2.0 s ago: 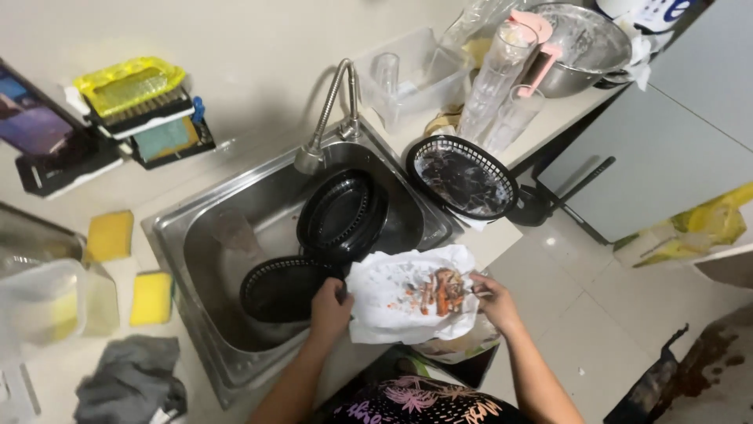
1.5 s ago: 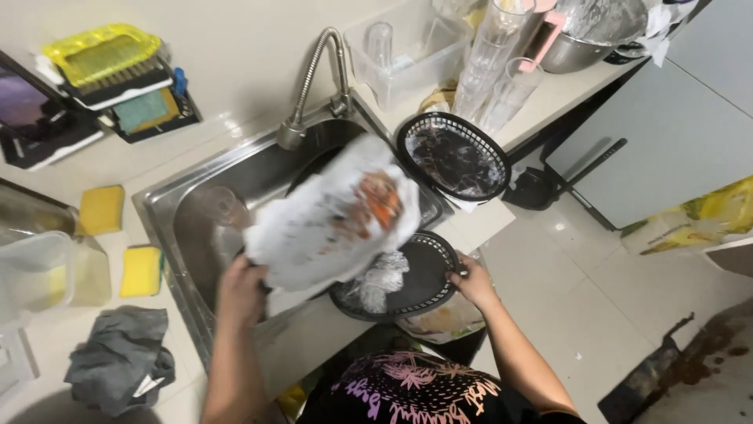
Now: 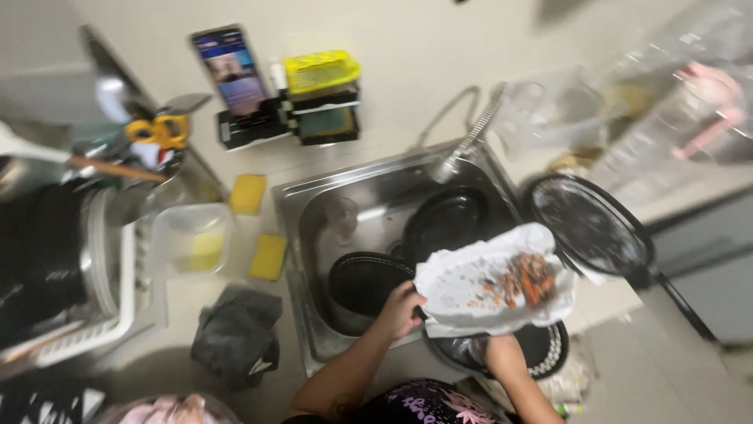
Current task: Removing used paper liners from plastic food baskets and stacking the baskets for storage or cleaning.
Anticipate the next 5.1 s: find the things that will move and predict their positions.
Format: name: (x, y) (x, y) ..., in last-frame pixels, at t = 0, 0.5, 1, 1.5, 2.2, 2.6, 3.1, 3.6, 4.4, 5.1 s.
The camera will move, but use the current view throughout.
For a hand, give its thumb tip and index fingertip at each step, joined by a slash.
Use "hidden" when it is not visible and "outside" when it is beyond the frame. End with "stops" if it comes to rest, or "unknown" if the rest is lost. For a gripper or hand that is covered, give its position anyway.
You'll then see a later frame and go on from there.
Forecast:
white paper liner with chicken bones: (494, 284) (483, 277) (484, 277) (470, 256) (462, 267) (486, 273) (501, 302) (485, 338) (475, 347) (470, 370)
black oval plastic basket: (489, 289) (486, 281) (489, 284) (472, 272) (473, 275) (503, 284) (521, 312) (493, 346) (470, 356) (471, 364)
black oval plastic basket: (500, 344) (500, 344) (500, 344) (417, 347) (393, 309) (379, 287) stops
crumpled clear plastic wrap: (471, 351) (667, 421) (579, 377) (575, 389) (575, 389) hidden hidden hidden hidden hidden
left hand: (431, 296)/(428, 290) (416, 308)/(415, 292) (418, 289)/(412, 275) (388, 278)/(385, 267) (395, 280)/(394, 263) (417, 286)/(417, 275) (438, 307)/(433, 296) (420, 315)/(421, 306) (431, 322)/(423, 298) (460, 354)/(460, 350)
right hand: (472, 358)/(481, 342) (643, 416)/outside (580, 376)/(579, 367) (481, 320)/(482, 314) (578, 397)/(617, 412) outside outside (532, 393)/(546, 361) (520, 365)/(525, 361) (515, 367)/(517, 363)

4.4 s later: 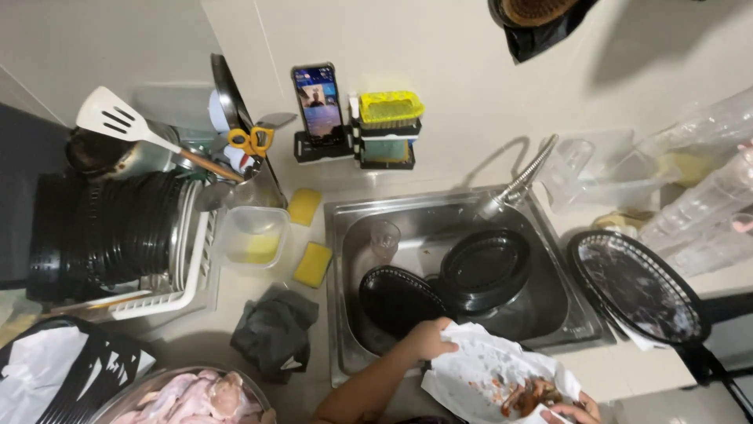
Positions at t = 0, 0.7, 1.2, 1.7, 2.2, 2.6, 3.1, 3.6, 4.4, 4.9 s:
white paper liner with chicken bones: (500, 379) (492, 400) (496, 401) (508, 399) (508, 393) (513, 362) (585, 419) outside outside outside
black oval plastic basket: (494, 383) (495, 389) (495, 389) (495, 389) (495, 389) (495, 389) (495, 389) (442, 347) (413, 303) (391, 298)
black oval plastic basket: (637, 286) (637, 286) (637, 286) (637, 286) (637, 286) (637, 286) (637, 286) (637, 286) (642, 277) (594, 294)
clear greasy plastic liner: (634, 289) (634, 289) (634, 289) (634, 289) (634, 289) (634, 289) (634, 289) (634, 289) (640, 280) (590, 296)
left hand: (457, 347)/(451, 324) (484, 383)/(484, 382) (468, 390)/(493, 385) outside/(526, 398) (489, 404)/(512, 399) (503, 365)/(505, 353) (537, 386)/(551, 358) (404, 317)/(414, 299) (383, 272)/(369, 263) (458, 289)/(449, 268)
right hand: (546, 413)/(551, 410) (540, 412)/(543, 408) (521, 408)/(525, 409) (513, 399)/(513, 402) (521, 399)/(526, 378) (536, 400)/(549, 371) (544, 404)/(580, 403) outside (676, 333)/(693, 346) (649, 366)/(654, 372)

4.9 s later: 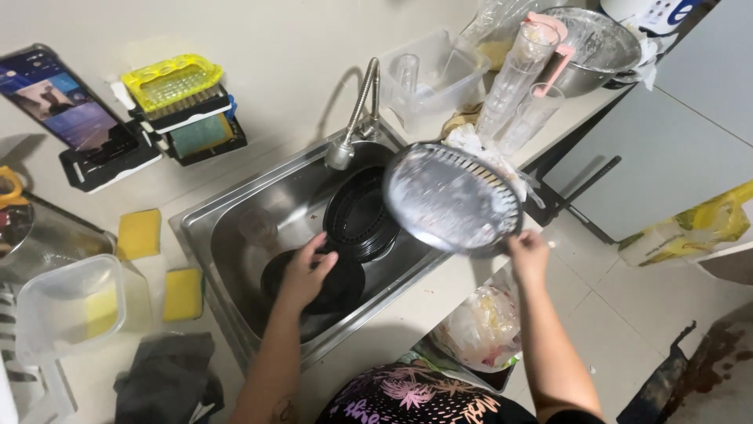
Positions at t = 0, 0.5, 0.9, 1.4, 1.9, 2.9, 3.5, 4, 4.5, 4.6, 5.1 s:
black oval plastic basket: (453, 199) (375, 293) (367, 300) (362, 290) (379, 275) (362, 289) (358, 296) (355, 303) (357, 297) (355, 304) (356, 303)
clear greasy plastic liner: (451, 203) (374, 292) (365, 299) (378, 289) (390, 285) (391, 292) (384, 305) (385, 306) (389, 302) (387, 306) (391, 313)
left hand: (335, 253)/(322, 234) (317, 260)/(315, 248) (298, 263)/(302, 267) (356, 299)/(364, 300) (348, 274)/(337, 268) (381, 309)/(378, 290) (358, 295)/(346, 275) (368, 299)/(365, 299) (373, 303)/(361, 288) (372, 301)/(361, 280) (384, 289)/(384, 290)
right hand: (509, 236)/(513, 239) (443, 298)/(449, 298) (438, 307)/(447, 311) (425, 315)/(428, 315) (433, 311)/(437, 310) (419, 318)/(420, 318) (418, 325)/(420, 322) (413, 332)/(414, 329) (412, 325)/(422, 330) (407, 330)/(418, 336) (413, 328)/(421, 333)

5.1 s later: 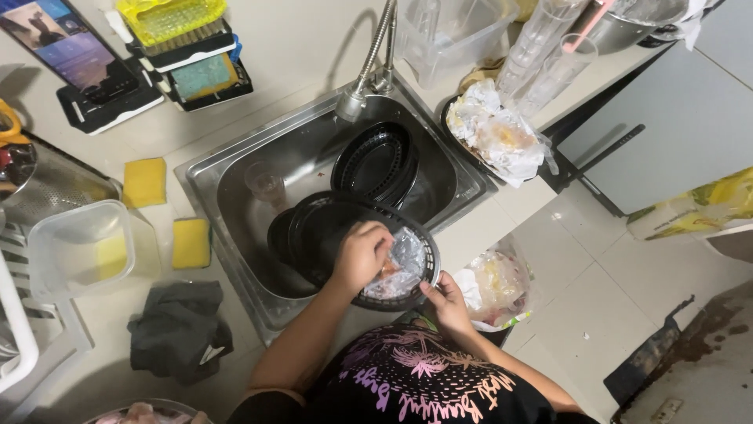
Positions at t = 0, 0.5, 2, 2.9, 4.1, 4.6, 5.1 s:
black oval plastic basket: (364, 251) (374, 239) (398, 223) (309, 237) stops
clear greasy plastic liner: (398, 264) (400, 273) (444, 246) (516, 248) hidden hidden hidden
black oval plastic basket: (489, 134) (489, 134) (489, 134) (489, 134) (445, 255) (433, 271) (422, 266)
stained white paper liner with plastic: (497, 131) (497, 131) (497, 131) (497, 131) (446, 249) (435, 263) (434, 258)
left hand: (391, 241)/(391, 242) (392, 254)/(390, 252) (351, 229)/(342, 199) (267, 231)/(252, 220) (379, 243)/(378, 238) (384, 247)/(378, 248) (416, 255)/(415, 254)
right hand: (419, 279)/(426, 284) (428, 272)/(432, 280) (441, 244)/(449, 241) (518, 251)/(530, 242) (495, 245)/(506, 247) (492, 274)/(496, 259) (445, 264)/(441, 255)

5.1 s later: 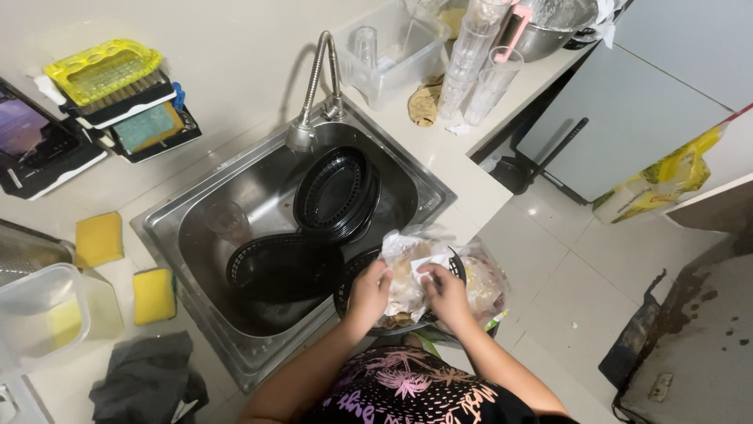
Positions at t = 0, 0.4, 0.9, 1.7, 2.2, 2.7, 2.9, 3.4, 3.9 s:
black oval plastic basket: (400, 289) (400, 289) (400, 289) (407, 287) (456, 305) (582, 375) (574, 361) (450, 276) (410, 267)
stained white paper liner with plastic: (408, 276) (404, 269) (398, 266) (400, 254) (444, 241) (495, 266) (466, 286) hidden hidden
left hand: (391, 275)/(390, 273) (402, 285)/(398, 277) (407, 283)/(400, 275) (392, 250)/(382, 242) (430, 238)/(423, 228) (481, 265)/(478, 264) (438, 300)/(434, 291) (396, 253)/(388, 241) (345, 258)/(342, 256)
right hand: (420, 279)/(415, 272) (394, 266)/(388, 264) (399, 269)/(395, 257) (451, 287)/(471, 265) (506, 330)/(507, 323) outside (607, 421)/(608, 419) (492, 308)/(493, 300) (470, 264)/(461, 269)

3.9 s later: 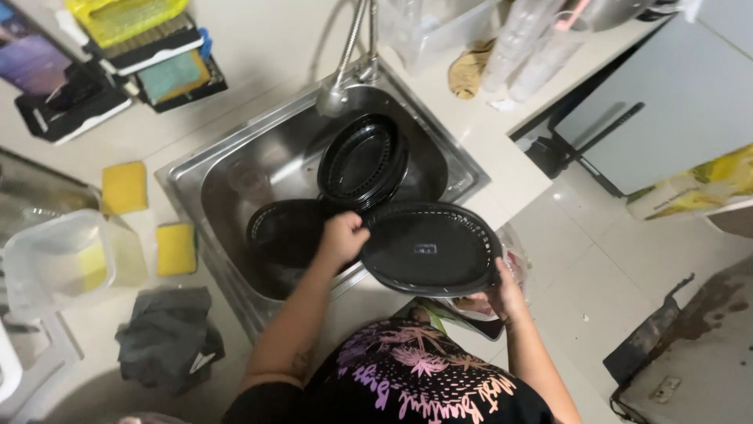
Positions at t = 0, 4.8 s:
black oval plastic basket: (429, 249) (304, 231)
left hand: (364, 232)/(361, 229) (347, 267)/(345, 256)
right hand: (494, 254)/(482, 257) (680, 61)/(659, 62)

